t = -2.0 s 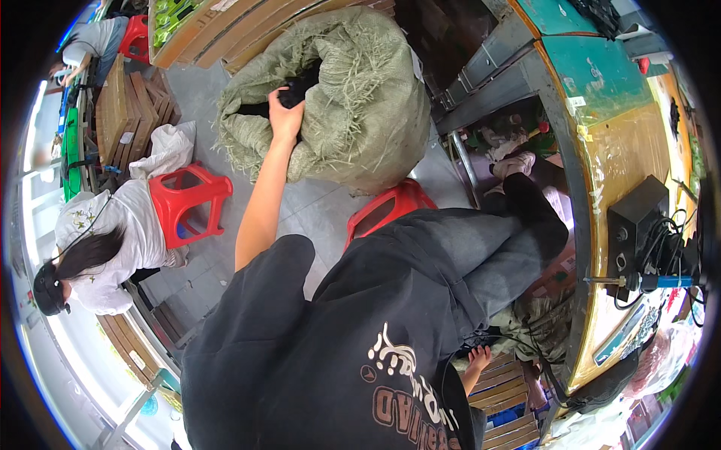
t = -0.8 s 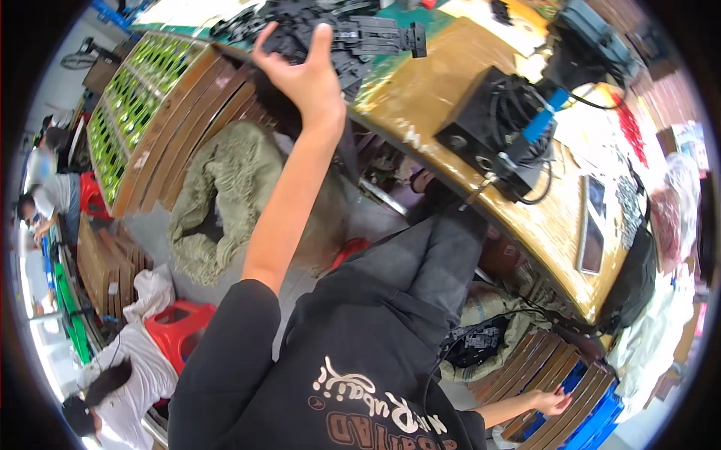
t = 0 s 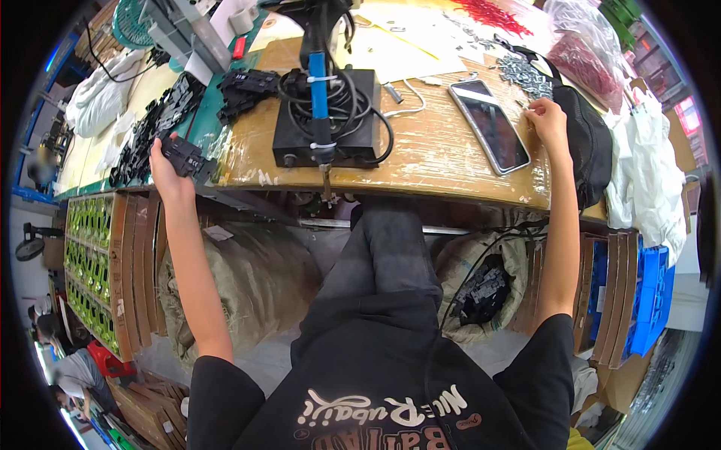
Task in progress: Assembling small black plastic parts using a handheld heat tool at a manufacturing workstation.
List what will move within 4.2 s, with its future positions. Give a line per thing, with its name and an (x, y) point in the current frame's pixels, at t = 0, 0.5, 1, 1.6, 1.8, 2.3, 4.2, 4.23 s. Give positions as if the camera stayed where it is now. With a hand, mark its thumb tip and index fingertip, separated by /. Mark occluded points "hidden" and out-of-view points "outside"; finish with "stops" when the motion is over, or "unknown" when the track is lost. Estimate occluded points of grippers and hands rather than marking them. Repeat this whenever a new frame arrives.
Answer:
black plastic toy chassis: (186, 157) (286, 241) (311, 265) (336, 283) (337, 286) (332, 290) (343, 323) (343, 324)
small silver metal clip: hidden hidden (462, 233) (401, 266) (400, 268) (395, 273) (397, 306) (397, 307)
left hand: (160, 140)/(167, 134) (290, 249)/(275, 201) (292, 277)/(276, 268) (318, 300)/(293, 287) (319, 304)/(293, 290) (316, 310)/(288, 292) (344, 310)/(386, 324) (344, 318)/(388, 323)
right hand: (529, 111)/(533, 106) (540, 121)/(545, 117) (461, 237)/(475, 226) (400, 275)/(415, 262) (398, 276)/(416, 266) (392, 283)/(411, 273) (396, 313)/(407, 303) (395, 313)/(406, 303)

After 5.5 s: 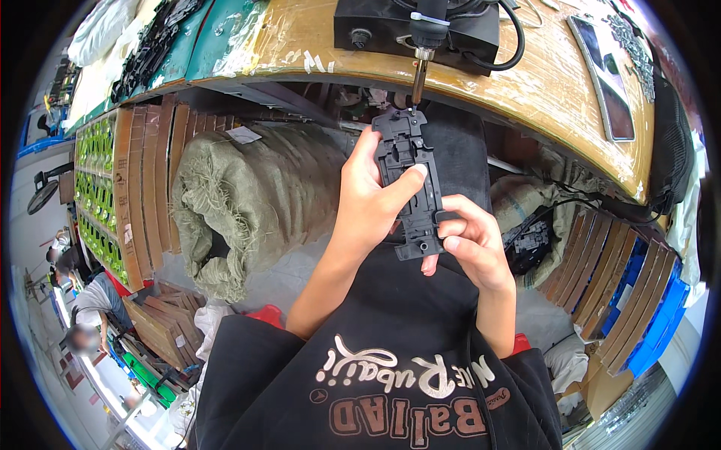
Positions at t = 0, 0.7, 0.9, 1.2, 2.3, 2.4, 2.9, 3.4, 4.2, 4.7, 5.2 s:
black plastic toy chassis: (408, 183) (407, 184) (406, 182) (403, 178) (405, 176) (406, 177) (407, 181) (515, 214) hidden hidden hidden
left hand: (421, 169)/(410, 134) (422, 170)/(410, 133) (420, 171)/(409, 132) (417, 165)/(406, 129) (420, 160)/(408, 129) (421, 163)/(407, 131) (422, 170)/(411, 136) (395, 178)/(392, 164) (220, 94)/(216, 89) outside unknown
right hand: (445, 242)/(431, 210) (445, 243)/(427, 210) (442, 244)/(427, 211) (441, 237)/(425, 202) (444, 236)/(429, 201) (446, 234)/(429, 202) (448, 241)/(431, 207) (515, 259)/(521, 238) (542, 240)/(544, 240) (647, 260)/(657, 261) (618, 61)/(619, 56)

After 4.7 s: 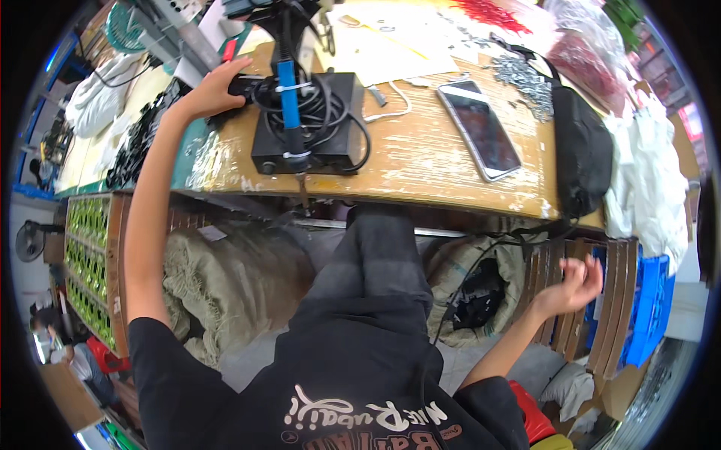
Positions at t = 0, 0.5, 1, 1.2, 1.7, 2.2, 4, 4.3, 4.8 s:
black plastic toy chassis: (246, 87) (199, 63) (211, 241) (247, 271) (290, 276) (307, 289) (317, 260) stops
small silver metal clip: hidden hidden hidden hidden (426, 240) (372, 279) hidden hidden hidden
left hand: (238, 94)/(251, 58) (203, 76)/(190, 52) (219, 237)/(207, 223) (256, 266)/(247, 253) (290, 281)/(291, 263) (315, 300)/(294, 282) (319, 247)/(308, 232) (326, 243)/(316, 227) (325, 241)/(315, 226)
right hand: (582, 264)/(596, 260) (514, 99)/(515, 93) (529, 102)/(523, 97) (529, 106)/(523, 99) (431, 242)/(428, 232) (370, 288)/(382, 276) (326, 280)/(328, 259) (329, 274)/(334, 255) (327, 272)/(333, 252)

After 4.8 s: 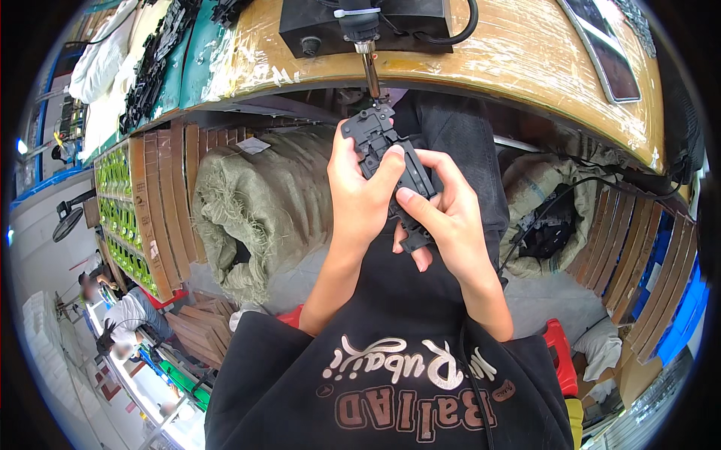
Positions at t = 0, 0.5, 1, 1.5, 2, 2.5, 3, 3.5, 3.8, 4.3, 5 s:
black plastic toy chassis: (392, 174) (392, 171) (388, 166) (388, 165) (390, 170) (575, 226) (557, 208) hidden hidden hidden hidden
black plastic toy chassis: hidden hidden hidden hidden hidden hidden hidden hidden outside (238, 162) (433, 200)
left hand: (398, 148)/(382, 127) (397, 147)/(382, 124) (396, 142)/(378, 119) (394, 143)/(376, 120) (397, 150)/(378, 125) (381, 173)/(378, 160) (378, 167)/(375, 163) (223, 48)/(206, 42) (217, 11)/(207, 3) (188, 158)/(189, 125) (397, 218)/(372, 195)
right hand: (402, 194)/(407, 163) (402, 187)/(403, 162) (399, 185)/(403, 156) (398, 185)/(403, 155) (401, 192)/(405, 160) (574, 242)/(588, 226) (551, 217)/(560, 220) (661, 246)/(668, 245) unknown

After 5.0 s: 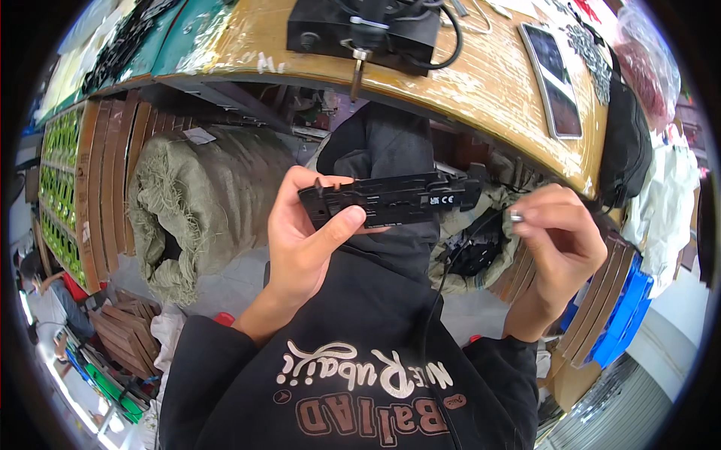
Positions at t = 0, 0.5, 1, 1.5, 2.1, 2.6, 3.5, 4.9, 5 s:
black plastic toy chassis: (392, 199) (393, 212) (384, 212) (373, 224) (343, 257) (345, 187) (350, 180) (350, 172) (350, 172)
small silver metal clip: (516, 216) (475, 194) (465, 191) (456, 205) (396, 229) hidden hidden hidden hidden
left hand: (357, 212)/(333, 190) (356, 235)/(315, 212) (346, 235)/(302, 215) (334, 246)/(294, 222) (359, 202)/(393, 224) (347, 149)/(343, 136) (355, 142)/(349, 127) (354, 132)/(350, 120) (354, 132)/(350, 121)
right hand: (514, 220)/(532, 210) (485, 204)/(498, 195) (471, 199)/(486, 189) (462, 211)/(480, 197) (408, 227)/(409, 212) (368, 204)/(363, 183) unknown

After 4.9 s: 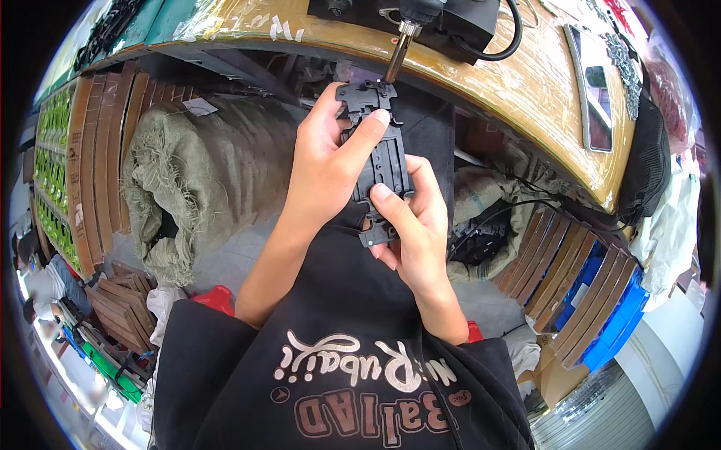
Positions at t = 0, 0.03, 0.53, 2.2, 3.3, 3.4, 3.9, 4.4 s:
black plastic toy chassis: hidden hidden hidden hidden (387, 224) (396, 232) (433, 249) (427, 250)
right hand: (380, 186)/(385, 172) (380, 187)/(385, 172) (378, 181)/(386, 166) (581, 262)/(590, 267) (656, 130)/(652, 118) (641, 152)/(638, 132) (476, 235)/(479, 225) (465, 245)/(474, 234)

